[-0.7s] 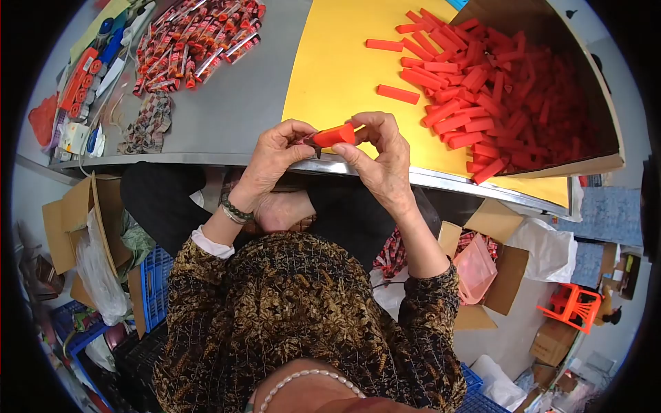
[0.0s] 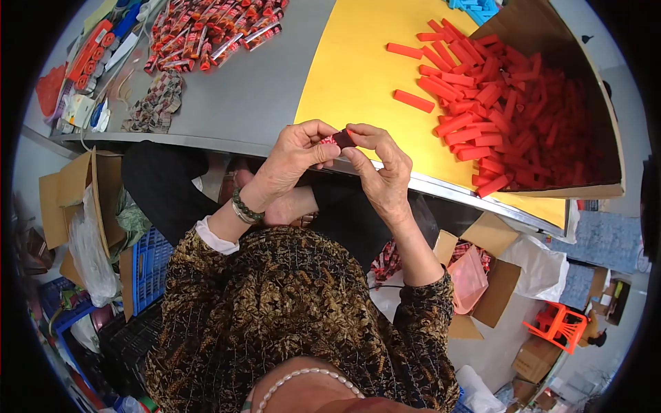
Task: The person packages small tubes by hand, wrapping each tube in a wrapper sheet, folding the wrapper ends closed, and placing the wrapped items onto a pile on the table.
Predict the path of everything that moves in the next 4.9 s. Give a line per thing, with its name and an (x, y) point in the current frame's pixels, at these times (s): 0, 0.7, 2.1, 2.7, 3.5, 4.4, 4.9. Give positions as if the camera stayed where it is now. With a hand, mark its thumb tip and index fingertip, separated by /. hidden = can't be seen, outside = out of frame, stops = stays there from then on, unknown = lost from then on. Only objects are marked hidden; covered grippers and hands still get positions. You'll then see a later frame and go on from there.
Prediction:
red and dark printed wrapper: (337, 140) (323, 136) hidden hidden hidden hidden hidden
red plastic tube: (413, 100) (413, 100) (401, 105) (365, 120) (361, 125) (367, 137) (368, 133)
red and dark printed wrapper: hidden hidden (318, 141) (313, 122) (313, 130) (327, 131) (343, 140)
left hand: (338, 146)/(342, 140) (325, 143)/(328, 138) (315, 130)/(309, 130) (317, 122)/(314, 126) (325, 138)/(325, 130) (328, 137)/(320, 129) (340, 147)/(345, 135)
right hand: (345, 152)/(355, 138) (339, 143)/(342, 136) (401, 114)/(407, 104) (365, 127)/(374, 111) (351, 138)/(368, 116) (364, 140)/(386, 140) (361, 133)/(375, 124)

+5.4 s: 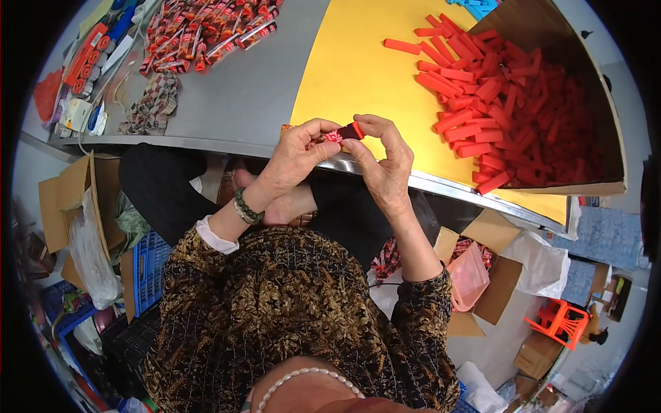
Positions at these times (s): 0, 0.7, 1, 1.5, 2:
red plastic tube: (354, 130) (342, 123) (333, 122) hidden hidden
red and dark printed wrapper: (337, 135) (329, 129) (321, 127) hidden hidden
left hand: (337, 145)/(342, 133) (327, 136)/(334, 127) (317, 133)/(323, 125) (244, 54)/(243, 26) (144, 118)/(141, 116)
right hand: (345, 143)/(361, 126) (349, 137)/(359, 120) (342, 137)/(346, 120) (348, 144)/(348, 135) (392, 136)/(393, 129)

